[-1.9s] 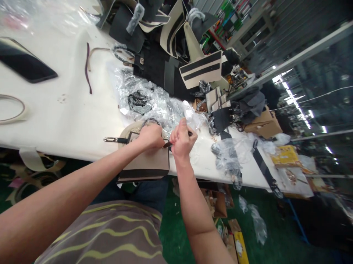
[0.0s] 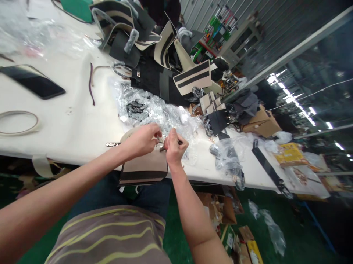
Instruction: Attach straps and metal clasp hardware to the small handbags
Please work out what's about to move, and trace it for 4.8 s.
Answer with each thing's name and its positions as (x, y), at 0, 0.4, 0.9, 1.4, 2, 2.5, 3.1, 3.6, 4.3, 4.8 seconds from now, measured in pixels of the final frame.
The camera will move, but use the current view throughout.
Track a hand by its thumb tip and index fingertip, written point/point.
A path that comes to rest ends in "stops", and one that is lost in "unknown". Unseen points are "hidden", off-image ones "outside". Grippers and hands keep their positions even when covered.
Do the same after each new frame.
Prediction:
small beige handbag with black trim: (145, 163) (145, 162) (136, 164) (135, 166) (135, 168) (135, 166) (132, 166) (136, 167) (132, 168) (132, 167)
dark-handled screwdriver: (172, 146) (169, 142) (140, 140) (138, 142) (141, 142) (142, 139) (137, 141) (140, 132) (137, 141) (139, 139)
left hand: (154, 140)/(159, 140) (130, 143)/(125, 142) (129, 142)/(129, 143) (130, 144)/(128, 143) (129, 145)/(122, 146) (129, 145)/(121, 145) (128, 145)/(120, 144) stops
right hand: (173, 129)/(169, 147) (170, 122)/(167, 141) (140, 120)/(141, 140) (135, 125)/(139, 144) (147, 108)/(150, 130) (156, 111)/(154, 133) (139, 120)/(141, 140) (136, 97)/(143, 116) (142, 116)/(142, 138) (149, 112)/(150, 133)

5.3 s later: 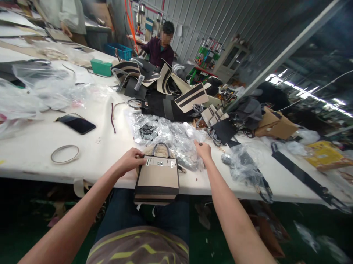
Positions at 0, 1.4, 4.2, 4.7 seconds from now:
small beige handbag with black trim: (158, 178) (152, 180) (105, 226) (105, 226)
dark-handled screwdriver: (201, 145) (196, 156) stops
long beige tape strip: (79, 187) (77, 188) outside outside
left hand: (148, 161)/(143, 162) (72, 187)/(75, 189) unknown
right hand: (194, 139)/(197, 145) (174, 174)/(175, 169) (10, 195)/(16, 153) outside

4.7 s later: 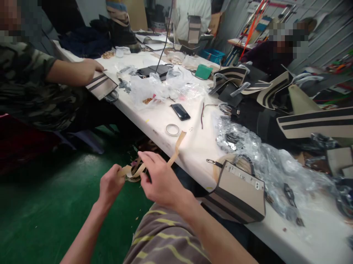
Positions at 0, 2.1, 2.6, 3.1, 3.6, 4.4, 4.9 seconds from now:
long beige tape strip: (141, 169) (173, 169) (194, 187) (225, 200) (236, 204) (246, 196) (236, 187)
right hand: (150, 174)/(139, 149) (275, 158)/(271, 140) (204, 180)/(196, 171) (237, 182)/(231, 176) (246, 191)/(239, 181) (270, 200)/(265, 196) (255, 208)/(255, 197)

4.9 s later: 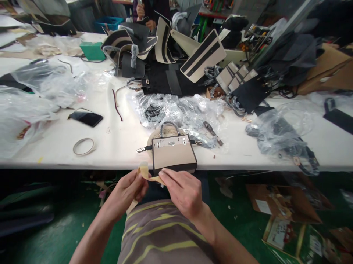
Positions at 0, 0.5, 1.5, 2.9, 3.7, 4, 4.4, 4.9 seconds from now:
small beige handbag with black trim: (174, 155) (174, 155) (174, 155) (174, 155) (169, 161) (169, 162) stops
long beige tape strip: (147, 174) (143, 180) (140, 170) (163, 175) (133, 192) (133, 191) (133, 191) (130, 191)
left hand: (147, 174)/(149, 184) (141, 175)/(151, 171) (143, 175)/(144, 185) (164, 173)/(164, 177) (164, 144)/(159, 152) (163, 144)/(158, 151) stops
right hand: (167, 181)/(158, 175) (154, 196)/(142, 190) (150, 195)/(152, 186) (168, 170)/(169, 167) (176, 141)/(177, 133) (175, 142)/(176, 135) (175, 142)/(176, 137) (170, 145)/(168, 149)

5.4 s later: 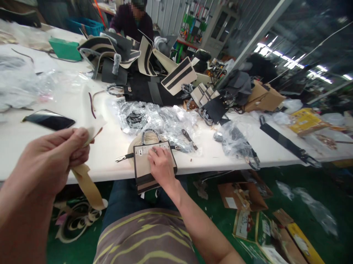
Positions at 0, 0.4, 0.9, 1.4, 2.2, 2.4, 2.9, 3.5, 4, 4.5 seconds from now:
long beige tape strip: (85, 180) (135, 164) (134, 160) (143, 163) (140, 161) (140, 160) (140, 162) (142, 162) (146, 171) (144, 172)
left hand: (91, 130)/(83, 146) (137, 163)/(136, 174) (138, 164)/(135, 172) (143, 169)/(141, 184) (145, 164)/(147, 173) (146, 163)/(147, 172) (148, 161)/(148, 171) (147, 162)/(149, 174) (153, 177)/(153, 192) (150, 177)/(151, 187)
right hand: (150, 153)/(147, 149) (148, 159)/(148, 148) (159, 156)/(155, 151) (150, 156)/(150, 159) (143, 147)/(142, 149) (142, 147)/(142, 148) (141, 152)/(137, 154) (140, 153)/(143, 158) (140, 155)/(138, 156) (143, 166)/(137, 154)

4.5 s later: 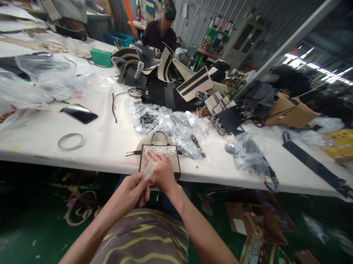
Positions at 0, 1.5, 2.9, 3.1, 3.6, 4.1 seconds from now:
long beige tape strip: (149, 170) (173, 161) (174, 159) (174, 159) (129, 196) (138, 171)
left hand: (154, 175)/(153, 186) (180, 157)/(179, 167) (180, 164)/(183, 167) (180, 162)/(182, 170) (184, 166)/(184, 175) (145, 174)/(144, 187)
right hand: (150, 165)/(146, 153) (177, 148)/(175, 152) (175, 152)/(176, 158) (175, 152)/(176, 158) (176, 152)/(175, 157) (172, 159)/(168, 151)

